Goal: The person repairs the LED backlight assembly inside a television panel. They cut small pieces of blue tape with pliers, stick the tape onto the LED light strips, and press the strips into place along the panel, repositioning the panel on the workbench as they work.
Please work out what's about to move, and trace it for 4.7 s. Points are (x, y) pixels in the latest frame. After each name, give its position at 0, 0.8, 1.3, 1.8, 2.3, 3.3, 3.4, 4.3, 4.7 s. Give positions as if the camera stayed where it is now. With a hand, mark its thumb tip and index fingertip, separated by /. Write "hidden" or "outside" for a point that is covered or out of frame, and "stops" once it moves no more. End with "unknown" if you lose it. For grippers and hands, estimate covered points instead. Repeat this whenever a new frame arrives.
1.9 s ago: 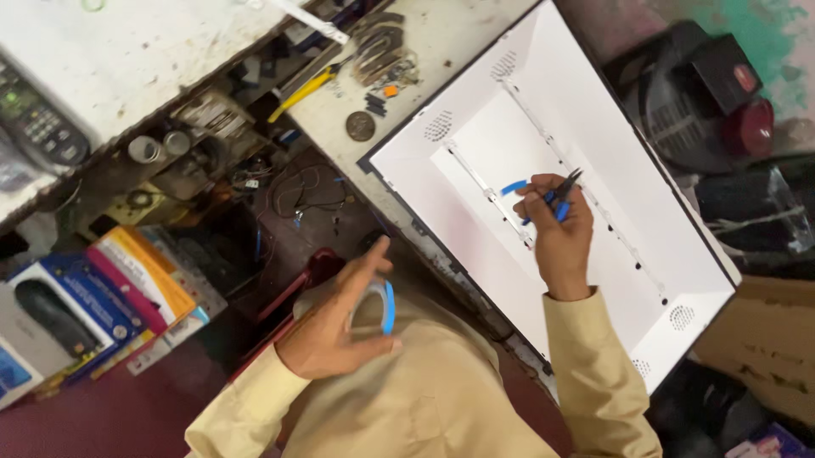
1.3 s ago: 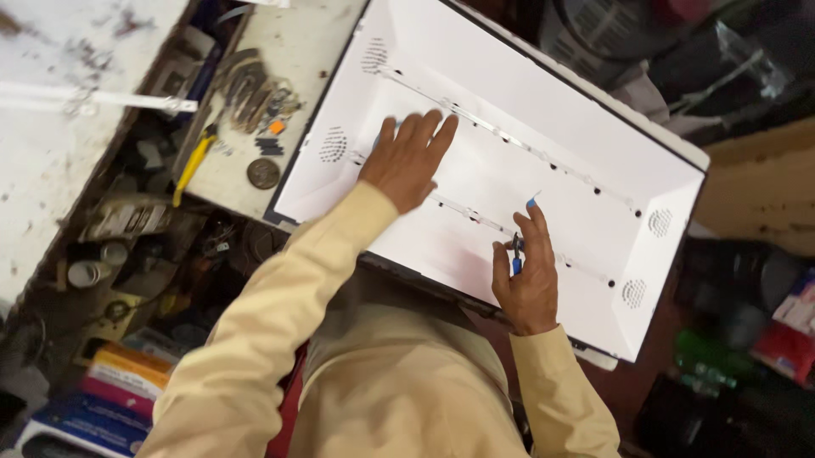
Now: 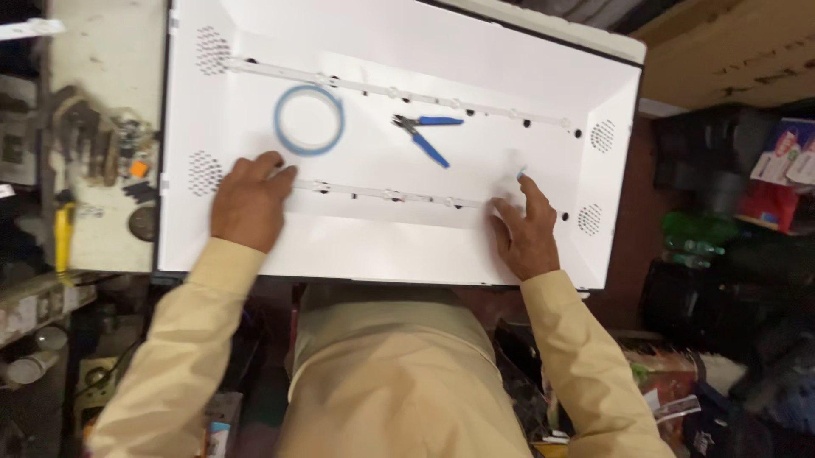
white LED strip: (392, 195) (407, 206) (399, 208) (414, 210) (426, 209) (423, 213) (424, 213) (432, 217) (448, 218)
small blue tape piece: (521, 173) (555, 188) (574, 201) (617, 201) (616, 199) (610, 206) (612, 205) (593, 253) (594, 270)
left hand: (280, 188)/(293, 171) (312, 196)/(328, 186) (305, 201)/(312, 191) (394, 214)/(403, 200) (375, 207)/(392, 195) (381, 212)/(387, 207) (379, 212)/(390, 206) (493, 230)/(497, 217) (604, 259)/(593, 260)
right hand: (496, 218)/(494, 199) (522, 226)/(525, 212) (539, 235)/(548, 217) (578, 235)/(579, 219) (584, 230)/(580, 217) (580, 239)/(577, 222) (579, 238)/(578, 222) (609, 258)/(613, 243) (603, 274)/(599, 261)

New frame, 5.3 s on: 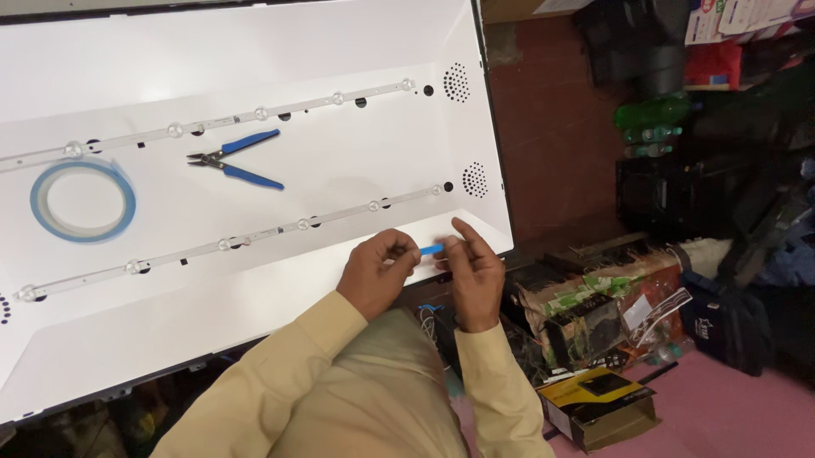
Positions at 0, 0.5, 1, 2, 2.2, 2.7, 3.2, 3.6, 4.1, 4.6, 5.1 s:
small blue tape piece: (432, 249) (429, 251) (440, 215) (412, 195) stops
left hand: (422, 250)/(419, 249) (418, 251)/(419, 250) (372, 208)/(377, 195) (373, 198)/(369, 197) (372, 200)/(368, 197) (371, 201)/(365, 199) (370, 201)/(365, 199) (369, 199)/(364, 199) (367, 200)/(362, 201) (365, 207)/(359, 205) (361, 208)/(357, 205)
right hand: (450, 243)/(453, 222) (447, 242)/(439, 244) (455, 214)/(448, 219) (427, 190)/(424, 197) (424, 191)/(422, 198) (420, 191)/(420, 195) (420, 189)/(421, 193) (420, 188)/(421, 193) (417, 188)/(421, 194) (416, 193)/(438, 197) (403, 197)/(420, 206)

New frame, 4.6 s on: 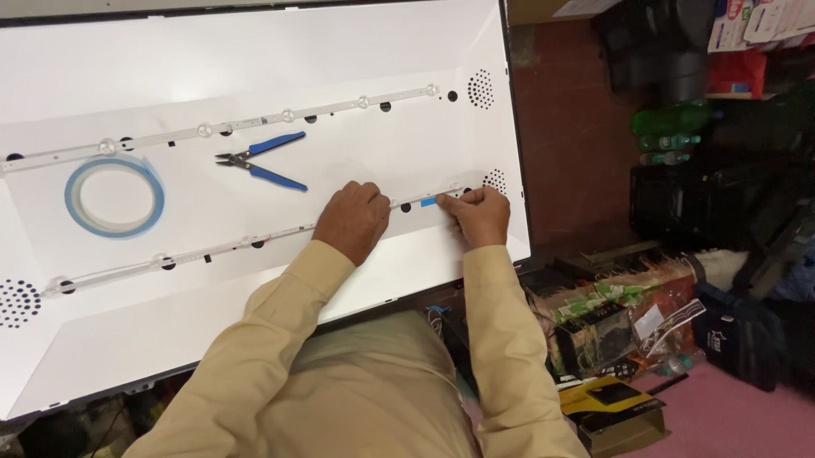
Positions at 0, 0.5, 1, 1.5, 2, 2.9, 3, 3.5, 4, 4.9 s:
blue tape roll: (115, 197) (115, 197) (115, 197) (115, 207) (169, 340) (294, 404) (296, 404) (285, 379) (262, 373) (265, 398)
blue-handled cutting pliers: (261, 160) (261, 160) (261, 160) (261, 160) (261, 160) (261, 160) (261, 160) (273, 171) (327, 212) (331, 318)
white LED strip: (279, 233) (276, 236) (258, 254) (231, 291) stops
small blue tape piece: (430, 201) (432, 200) (421, 221) (410, 244) stops
left hand: (390, 211)/(385, 210) (387, 212)/(383, 210) (326, 259)/(332, 241) (73, 262)/(56, 253) (125, 428)/(111, 420) outside/(246, 423) outside/(257, 420) (235, 453)/(237, 398) outside/(165, 413) outside/(181, 446)
right hand: (440, 198)/(461, 203) (426, 202)/(443, 212) (377, 206)/(388, 203) (136, 224)/(70, 201) (161, 357)/(156, 347) (281, 401)/(267, 388) (276, 403)/(263, 375) (221, 257)/(208, 212) (243, 306)/(225, 296) outside/(209, 444)

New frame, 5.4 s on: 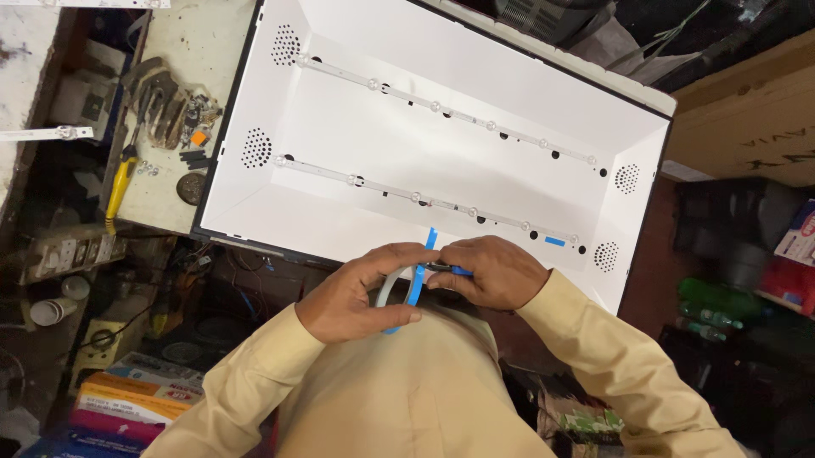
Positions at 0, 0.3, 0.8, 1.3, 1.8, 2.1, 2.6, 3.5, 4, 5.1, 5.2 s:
blue tape roll: (397, 296) (386, 289) (377, 287) (371, 283) (368, 280) (362, 271) (361, 270) (360, 287) (357, 294) (345, 285) (342, 293)
blue-handled cutting pliers: (450, 270) (446, 267) (438, 263) (434, 260) (433, 257) (437, 245) (451, 238) (429, 261) (427, 267) (452, 136) (452, 136)
left hand: (414, 318)/(435, 257) (401, 314)/(422, 250) (392, 309)/(410, 245) (385, 303)/(403, 241) (381, 301)/(400, 235) (373, 294)/(390, 222) (371, 295)/(384, 223) (368, 314)/(387, 242) (364, 323)/(384, 251) (344, 323)/(371, 219) (340, 327)/(378, 231)
right hand: (431, 286)/(428, 268) (432, 283)/(424, 261) (419, 280)/(421, 263) (413, 275)/(415, 255) (412, 271)/(415, 248) (415, 257)/(419, 236) (418, 246)/(420, 233) (396, 282)/(404, 260) (392, 291)/(398, 268) (391, 238)/(381, 235) (392, 253)/(386, 250)

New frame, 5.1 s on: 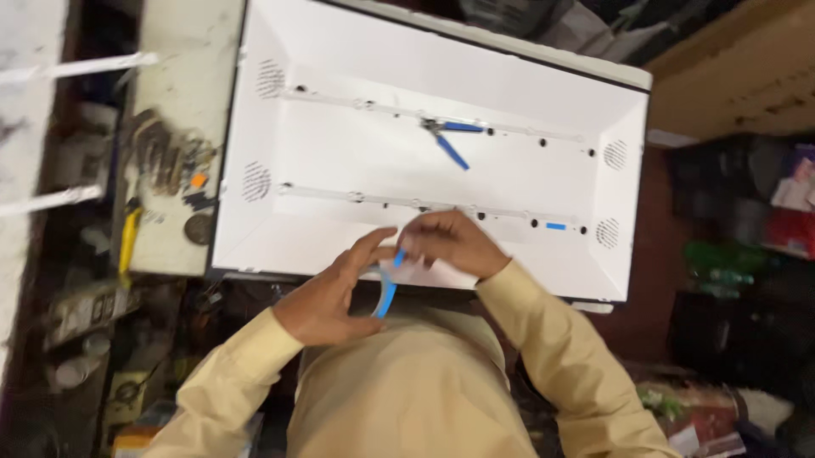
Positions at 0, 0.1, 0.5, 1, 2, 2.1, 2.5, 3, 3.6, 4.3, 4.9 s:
blue tape roll: (372, 294) (368, 303) (338, 178) (352, 157) stops
white LED strip: (436, 206) (436, 206) (436, 206) (454, 198) (458, 190) (458, 190) (458, 190) (456, 191) (452, 189) (455, 189) (448, 186)
small blue tape piece: (399, 258) (407, 260) (533, 225) (603, 197) (475, 204) (474, 204) (478, 199) (479, 200) (478, 199) (479, 199) (473, 199)
left hand: (380, 329)/(389, 226) (376, 333)/(397, 237) (382, 202)/(403, 162) (420, 197)/(429, 179) (438, 205)/(444, 193) (449, 215)/(456, 201) (454, 219)/(471, 197) (459, 219)/(469, 196) (454, 223)/(467, 195) (460, 223)/(469, 194) (456, 200)/(461, 187)
right hand: (409, 241)/(399, 240) (412, 256)/(406, 254) (529, 235)/(531, 228) (590, 212)/(604, 193) (487, 207)/(476, 211) (486, 206)/(476, 211) (484, 202)/(475, 207) (486, 206)/(480, 208) (510, 205)/(506, 209) (487, 205)/(492, 203) (480, 206)/(484, 200)

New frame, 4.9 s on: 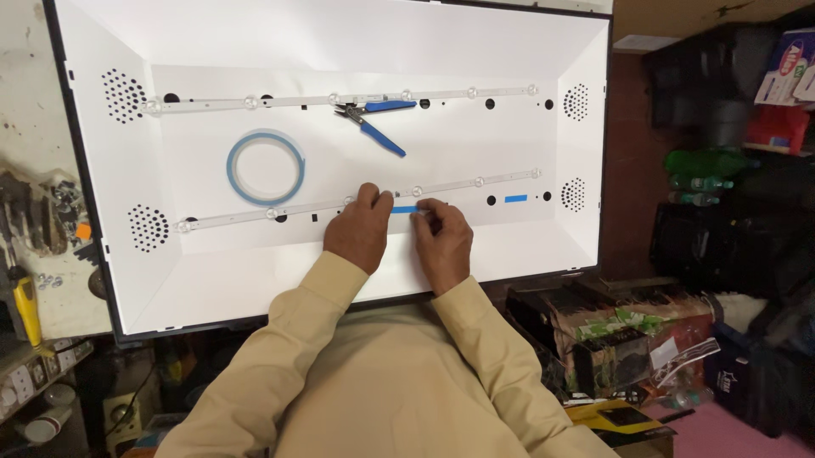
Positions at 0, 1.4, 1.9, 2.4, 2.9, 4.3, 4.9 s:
white LED strip: (374, 197) (369, 200) (370, 200) (371, 197) (373, 196) (365, 203) (366, 213)
left hand: (386, 212)/(389, 196) (382, 215)/(386, 200) (378, 214)/(388, 195) (395, 202)/(388, 201) (394, 202)/(389, 202) (375, 219)/(383, 200) (288, 214)/(278, 200)
right hand: (415, 212)/(420, 203) (418, 218)/(418, 215) (416, 204)/(420, 210) (417, 201)/(420, 206) (453, 199)/(452, 204) (431, 202)/(443, 208) (324, 170)/(307, 153)

